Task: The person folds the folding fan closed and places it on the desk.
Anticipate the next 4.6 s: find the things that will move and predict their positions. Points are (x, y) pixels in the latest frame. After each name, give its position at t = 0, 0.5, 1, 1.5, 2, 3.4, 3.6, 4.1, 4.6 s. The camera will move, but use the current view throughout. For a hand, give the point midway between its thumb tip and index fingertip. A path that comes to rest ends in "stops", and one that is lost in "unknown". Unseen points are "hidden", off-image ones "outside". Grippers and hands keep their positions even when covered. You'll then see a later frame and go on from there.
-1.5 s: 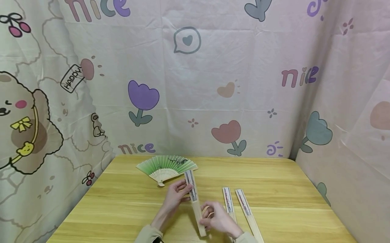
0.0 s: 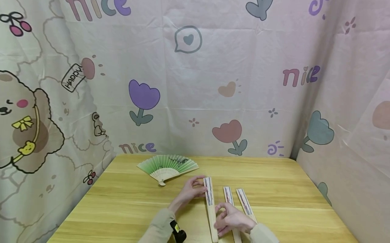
left hand: (203, 185) (205, 191) (207, 193) (207, 194) (202, 192) (167, 177) (158, 175) (147, 176) (146, 176)
right hand: (211, 223) (212, 225) (214, 227) (215, 226) (215, 220) (195, 189) (191, 187) (183, 182) (175, 181)

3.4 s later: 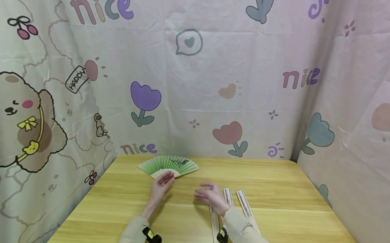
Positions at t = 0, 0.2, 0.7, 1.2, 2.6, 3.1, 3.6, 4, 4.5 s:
green folding fan: (168, 167) (168, 167) (168, 167) (168, 167) (168, 168) (169, 167) (169, 162) (173, 157) (186, 157)
left hand: (167, 177) (159, 176) (148, 176) (147, 176) (144, 177) (143, 177) (149, 174) (155, 171) (162, 169)
right hand: (195, 190) (191, 188) (183, 182) (175, 182) (170, 176) (172, 178) (178, 178) (182, 174) (195, 175)

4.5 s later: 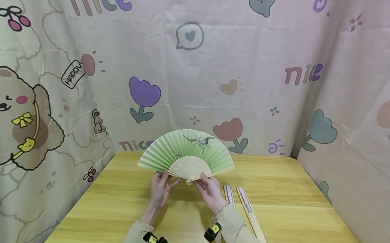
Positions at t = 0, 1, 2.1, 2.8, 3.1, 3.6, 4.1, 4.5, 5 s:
green folding fan: (187, 155) (197, 164) (199, 170) stops
left hand: (162, 167) (176, 175) (178, 176) stops
right hand: (196, 173) (207, 181) (209, 188) (208, 189) (207, 189) (206, 188) (206, 190) stops

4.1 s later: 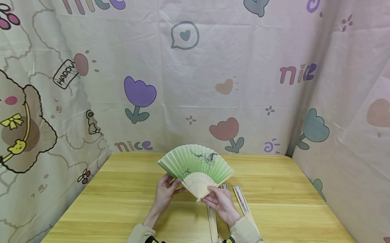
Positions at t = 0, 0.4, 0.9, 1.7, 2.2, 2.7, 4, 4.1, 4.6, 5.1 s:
green folding fan: (196, 171) (195, 171) (195, 173) (195, 174) (195, 175) (196, 176) (197, 178) stops
left hand: (175, 177) (176, 177) (177, 177) (177, 177) (178, 177) (179, 178) (181, 180) stops
right hand: (202, 190) (201, 191) (201, 192) (200, 193) (199, 194) (199, 194) (198, 196) (198, 196) (198, 197) (196, 199)

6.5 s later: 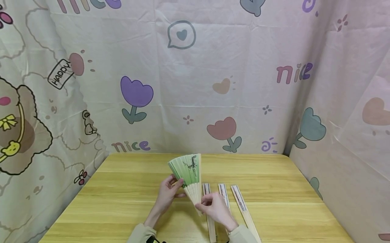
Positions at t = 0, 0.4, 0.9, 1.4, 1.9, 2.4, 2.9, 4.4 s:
green folding fan: (190, 181) (189, 183) (188, 185) (188, 188) (188, 190) (187, 190) (186, 194) (188, 205)
right hand: (193, 211) (193, 214) (193, 216) (192, 218) (191, 219) (191, 219) (186, 215) (187, 224)

